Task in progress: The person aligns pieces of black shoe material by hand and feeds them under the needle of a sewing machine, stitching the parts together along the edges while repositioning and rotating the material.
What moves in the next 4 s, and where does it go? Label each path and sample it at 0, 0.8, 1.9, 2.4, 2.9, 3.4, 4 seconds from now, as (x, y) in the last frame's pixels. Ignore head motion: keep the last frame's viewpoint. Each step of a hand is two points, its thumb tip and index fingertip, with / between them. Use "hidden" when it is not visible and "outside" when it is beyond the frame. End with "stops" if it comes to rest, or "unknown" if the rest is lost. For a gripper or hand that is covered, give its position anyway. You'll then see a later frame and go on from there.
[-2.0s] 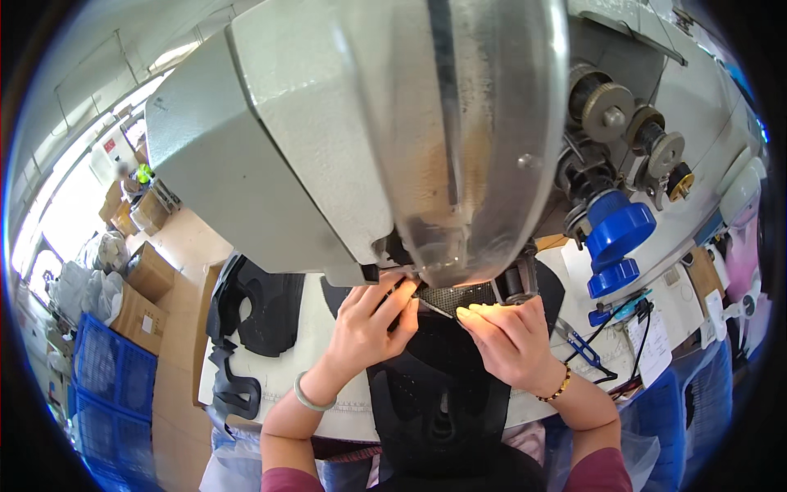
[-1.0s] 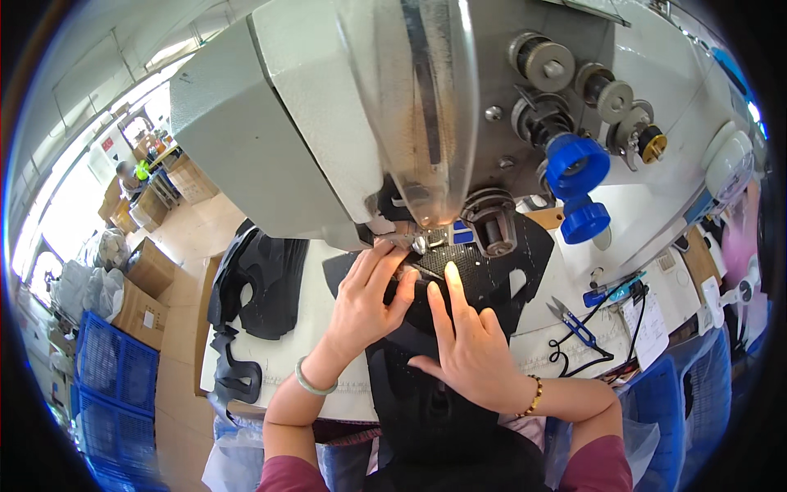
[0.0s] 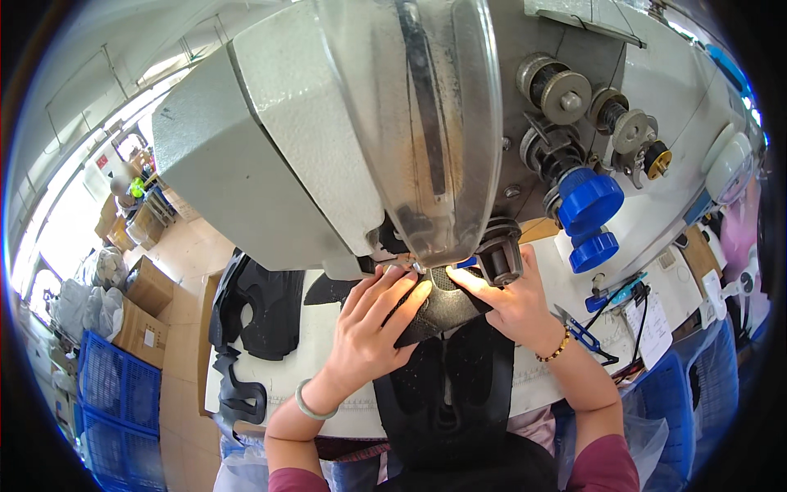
black mesh shoe upper: (440, 305) (452, 310) (458, 308) (466, 312) (459, 306) (456, 314) (449, 322)
left hand: (414, 330)/(425, 289) (422, 321)/(436, 300) (429, 311)/(442, 286) (421, 311)/(441, 291) (415, 313)/(431, 296) (415, 308)/(426, 301) (402, 305)/(423, 290)
right hand: (487, 295)/(452, 272) (499, 295)/(456, 281) (488, 329)/(471, 296) (481, 293)/(474, 273) (466, 311)/(458, 299) (455, 325)/(450, 327) (454, 333)/(468, 348)

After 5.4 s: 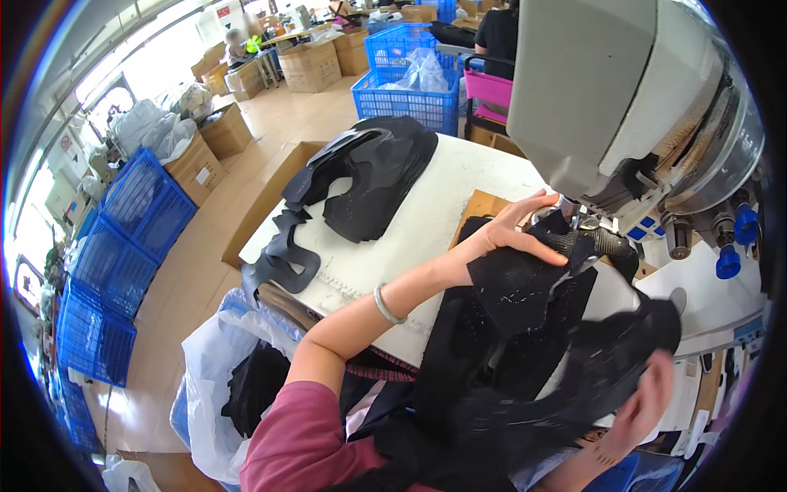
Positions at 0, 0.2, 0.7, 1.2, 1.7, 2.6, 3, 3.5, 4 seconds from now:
black mesh shoe upper: (578, 332) (562, 320) (550, 314) (552, 340) (484, 352) (482, 349) (488, 346) (512, 347) (572, 289)
dark cut-out overlay piece: (283, 256) (283, 256) (283, 256) (283, 256) (285, 261) (202, 282) (493, 362) (500, 350) (557, 295)
left hand: (536, 277)/(556, 263) (530, 261)/(542, 259) (548, 254)/(557, 249) (488, 283)/(492, 290) (283, 240)/(272, 238) (198, 224)/(217, 237) (484, 319)/(482, 327) (493, 324)/(475, 325) (541, 263)/(553, 236)
right hand: (638, 379)/(645, 356) (574, 393)/(582, 371) (608, 355)/(614, 333) (526, 434)/(544, 409) (508, 428)/(534, 391) (509, 338)/(528, 298) (509, 339)/(531, 301) (534, 305)/(530, 301) (623, 294)/(639, 291)

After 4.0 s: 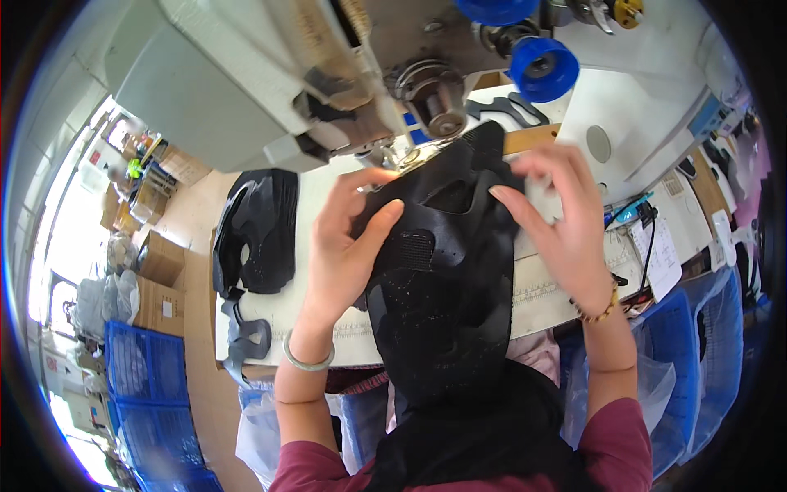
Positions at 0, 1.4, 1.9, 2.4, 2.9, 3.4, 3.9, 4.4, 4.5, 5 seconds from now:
black mesh shoe upper: (440, 221) (448, 209) (457, 206) (439, 204) (454, 201) (439, 192) (442, 194) (442, 194) (440, 198) (434, 197)
dark cut-out overlay piece: (424, 240) (431, 244) (447, 232) (417, 241) (418, 235) (428, 222) (428, 206) (428, 208) (428, 206) (420, 198)
left hand: (398, 217)/(391, 184) (381, 229)/(364, 214) (383, 224)/(368, 206) (400, 226)/(372, 203) (398, 214)/(392, 192) (407, 207)/(401, 193) (411, 208)/(404, 195) (404, 213)/(401, 197) (413, 212)/(405, 193) (393, 207)/(386, 197)
right hand: (502, 189)/(526, 171) (463, 261)/(489, 239) (465, 256)/(492, 239) (464, 249)/(449, 237) (467, 248)/(452, 226) (469, 214)/(467, 207) (465, 204)/(474, 197) (462, 211)/(474, 205) (462, 209)/(473, 202) (465, 202)/(463, 185)

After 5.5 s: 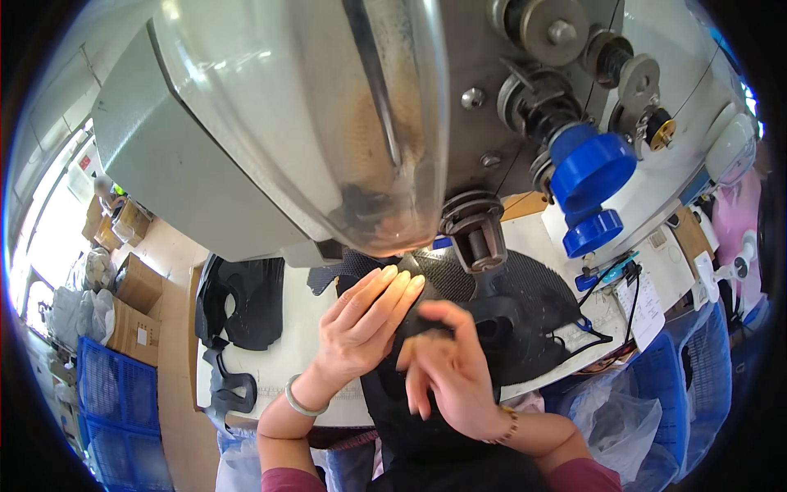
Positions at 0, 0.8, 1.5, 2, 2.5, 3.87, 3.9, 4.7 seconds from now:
black mesh shoe upper: (473, 295) (448, 312) (454, 317) (448, 318) (441, 320) (430, 314) (430, 314) (422, 324)
dark cut-out overlay piece: (416, 307) (438, 313) (444, 319) (411, 318) (416, 322) (405, 299) (405, 299) (403, 323)
left hand: (393, 311)/(411, 278) (480, 365)/(475, 342) (476, 355)/(470, 354) (453, 362)/(432, 367) (379, 313)/(386, 343) (366, 265)/(371, 297) (366, 263)/(371, 293) (409, 352)/(406, 298)
right hand: (422, 348)/(418, 314) (496, 323)/(509, 311) (486, 338)/(494, 317) (486, 321)/(475, 311) (486, 330)/(480, 321) (467, 303)/(471, 294) (467, 302)/(471, 294) (428, 307)/(419, 300)

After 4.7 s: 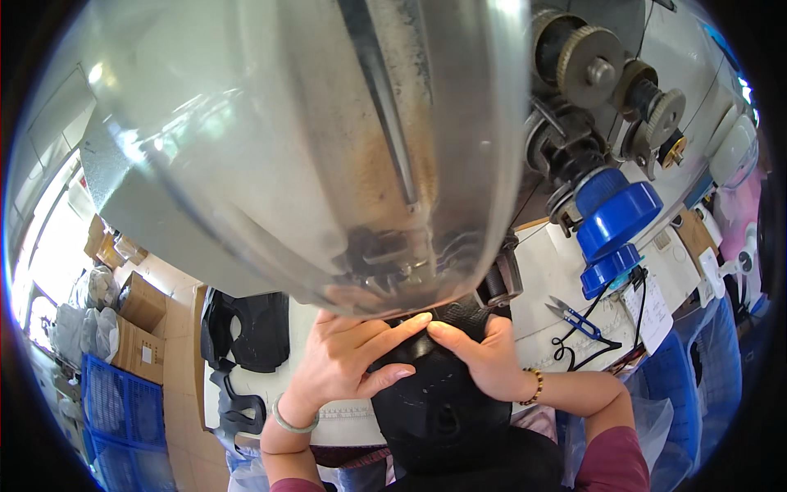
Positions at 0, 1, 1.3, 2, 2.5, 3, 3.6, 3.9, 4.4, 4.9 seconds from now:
black mesh shoe upper: (430, 344) (425, 330) (427, 318) (437, 314) (427, 321) (428, 316) (433, 317) (436, 320) (417, 325) (414, 321)
dark cut-out overlay piece: (412, 344) (397, 327) (406, 343) (407, 346) (390, 355) (390, 344) (402, 365) (395, 357) (382, 344) (375, 347)
left hand: (419, 373)/(414, 319) (391, 325)/(400, 301) (384, 317)/(398, 294) (394, 325)/(402, 293) (385, 326)/(391, 297) (380, 321)/(394, 303) (387, 335)/(400, 306) (390, 340)/(404, 302) (369, 326)/(394, 298) (368, 331)/(397, 302)
right hand: (437, 327)/(427, 320) (420, 306)/(416, 300) (425, 313)/(421, 310) (430, 325)/(428, 351) (441, 322)/(436, 335) (463, 303)/(468, 325) (409, 349)/(394, 351) (421, 343)/(414, 340) (407, 342)/(401, 342) (399, 340)/(390, 333)

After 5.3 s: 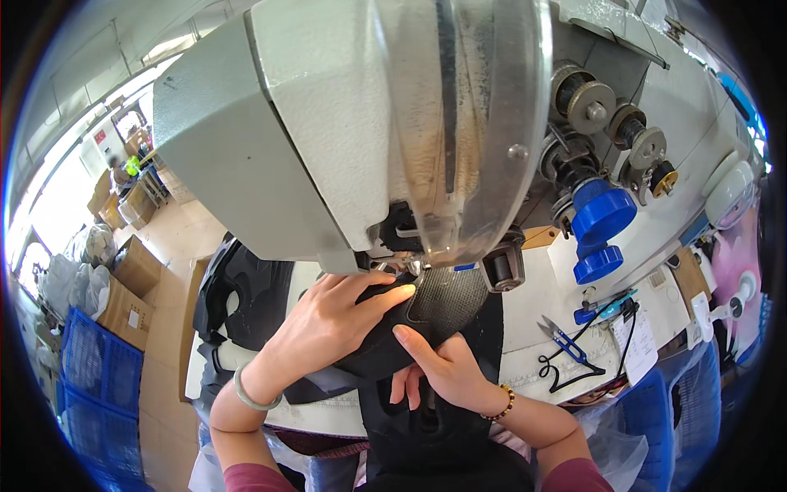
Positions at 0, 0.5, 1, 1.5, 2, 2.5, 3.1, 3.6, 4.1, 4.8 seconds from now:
black mesh shoe upper: (412, 314) (415, 331) (455, 326) (442, 335) (447, 334) (449, 330) (445, 333) (437, 327) (436, 328) (422, 331)
dark cut-out overlay piece: (381, 338) (412, 349) (461, 340) (438, 349) (449, 346) (454, 342) (457, 315) (440, 318) (436, 322) (425, 324)
left hand: (379, 314)/(407, 290) (391, 330)/(412, 290) (423, 309)/(412, 295) (397, 320)/(419, 295) (412, 343)/(424, 338) (404, 337)/(425, 335) (406, 310)/(422, 301) (414, 321)/(412, 297) (404, 315)/(407, 300) (395, 306)/(401, 290)
right hand: (402, 334)/(390, 341) (423, 334)/(413, 353) (454, 302)/(438, 304) (482, 286)/(488, 316) (487, 307)/(514, 325) (490, 305)/(498, 322) (492, 277)/(493, 286) (485, 289)/(484, 303) (478, 299)/(470, 302) (466, 304)/(465, 325)

